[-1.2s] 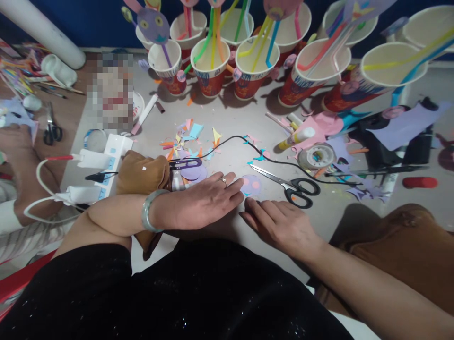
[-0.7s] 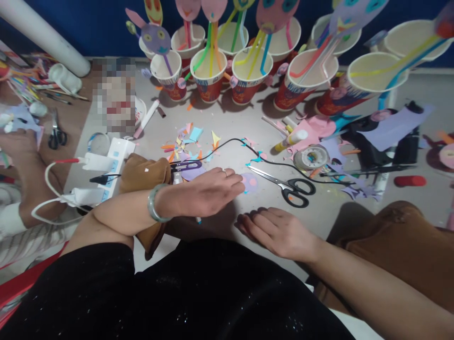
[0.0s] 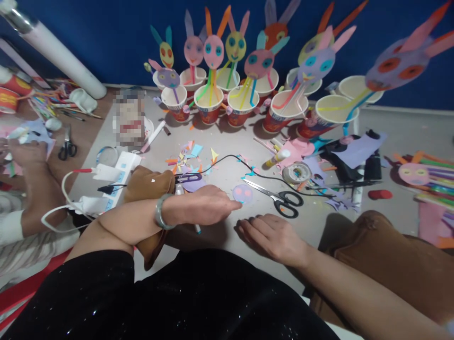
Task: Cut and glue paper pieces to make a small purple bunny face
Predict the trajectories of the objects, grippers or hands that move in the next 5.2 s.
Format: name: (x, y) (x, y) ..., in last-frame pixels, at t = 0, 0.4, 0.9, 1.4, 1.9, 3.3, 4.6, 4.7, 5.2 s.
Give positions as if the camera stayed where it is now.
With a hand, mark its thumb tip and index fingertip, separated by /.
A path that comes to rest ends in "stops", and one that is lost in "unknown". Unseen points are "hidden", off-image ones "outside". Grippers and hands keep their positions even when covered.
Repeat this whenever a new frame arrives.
left hand: (228, 209)/(231, 211) (224, 210)/(232, 211) (224, 210)/(231, 211) (227, 211)/(230, 207) (226, 211)/(232, 206) (236, 229)/(232, 211) stops
right hand: (240, 227)/(243, 226) (241, 224)/(243, 223) (240, 223)/(243, 224) (240, 224)/(243, 224) (244, 219)/(246, 218) (244, 210)/(248, 199) (247, 209)/(249, 200) (248, 209)/(249, 202) (250, 206)/(248, 198)

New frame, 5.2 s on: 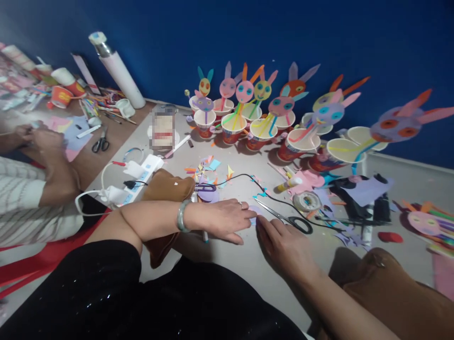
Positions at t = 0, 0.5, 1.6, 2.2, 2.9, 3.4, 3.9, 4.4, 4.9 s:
left hand: (242, 244)/(240, 228) (242, 244)/(240, 228) (248, 231)/(243, 228) (240, 230)/(235, 231) (242, 223)/(235, 222) (242, 218)/(236, 220) (231, 220)/(233, 226) stops
right hand: (259, 225)/(258, 217) (259, 225)/(257, 218) (261, 226)/(258, 218) (259, 243)/(255, 241) (253, 245)/(261, 252) (252, 240)/(258, 244) (252, 234)/(251, 228) stops

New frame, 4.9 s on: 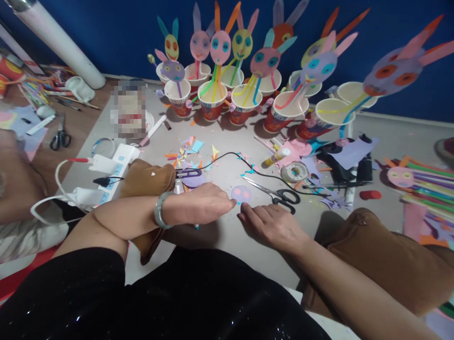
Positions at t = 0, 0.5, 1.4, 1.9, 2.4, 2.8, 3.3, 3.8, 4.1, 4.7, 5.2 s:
right hand: (242, 212)/(244, 206) (244, 211)/(243, 206) (242, 211)/(244, 205) (243, 211)/(244, 204) (243, 211)/(242, 205) (242, 211)/(241, 203) (241, 212)/(241, 202) (239, 213)/(240, 202) (239, 213)/(241, 203) (248, 217)/(247, 220) (248, 210)/(246, 206)

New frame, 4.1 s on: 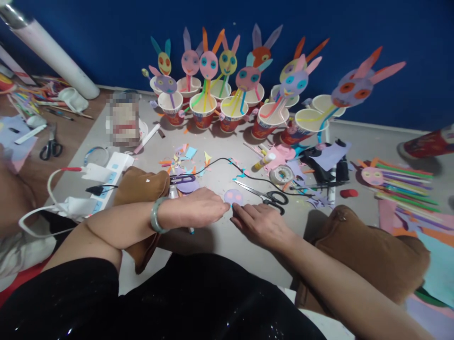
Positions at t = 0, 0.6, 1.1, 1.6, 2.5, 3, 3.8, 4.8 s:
left hand: (219, 211)/(220, 210) (223, 212)/(218, 212) (223, 213)/(217, 212) (218, 210)/(215, 214) (215, 212)/(214, 217) (216, 213)/(213, 219) (217, 215)/(211, 222) (223, 188)/(221, 190)
right hand: (233, 216)/(233, 206) (240, 219)/(240, 222) (241, 212)/(238, 208) (242, 213)/(238, 209) (242, 215)/(239, 215) (238, 217)/(241, 219) (240, 212)/(236, 210) (243, 208)/(244, 213)

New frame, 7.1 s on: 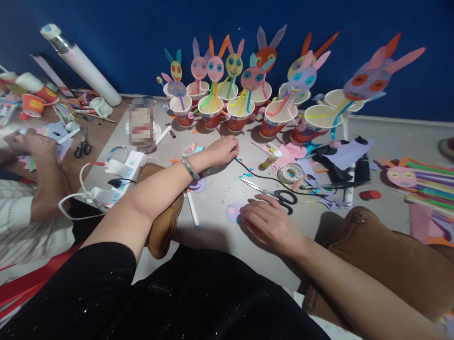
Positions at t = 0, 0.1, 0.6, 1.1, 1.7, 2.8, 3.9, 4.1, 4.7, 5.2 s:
left hand: (234, 152)/(234, 155) (231, 150)/(233, 153) (229, 153)/(232, 154) (236, 151)/(235, 154) (239, 151)/(236, 153) (248, 164)/(250, 166) (246, 171)/(249, 174) (246, 172)/(244, 177) (242, 173)/(244, 175) (238, 174)/(240, 175)

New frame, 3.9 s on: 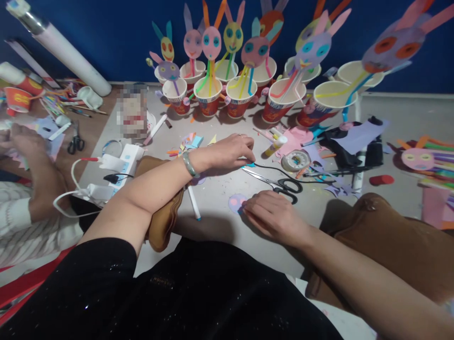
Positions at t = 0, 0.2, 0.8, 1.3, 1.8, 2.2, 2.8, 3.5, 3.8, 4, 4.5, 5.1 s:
left hand: (248, 161)/(251, 164) (248, 161)/(246, 166) (243, 163)/(246, 165) (239, 164)/(242, 165) (240, 162)/(244, 160) stops
right hand: (245, 210)/(243, 213) (245, 210)/(244, 213) (245, 211)/(246, 214) (246, 208)/(251, 210) (266, 224)/(264, 226) (238, 232)/(240, 213) (232, 239)/(238, 205) (246, 233)/(246, 213) (263, 241)/(254, 228) (397, 265)/(394, 261) outside outside

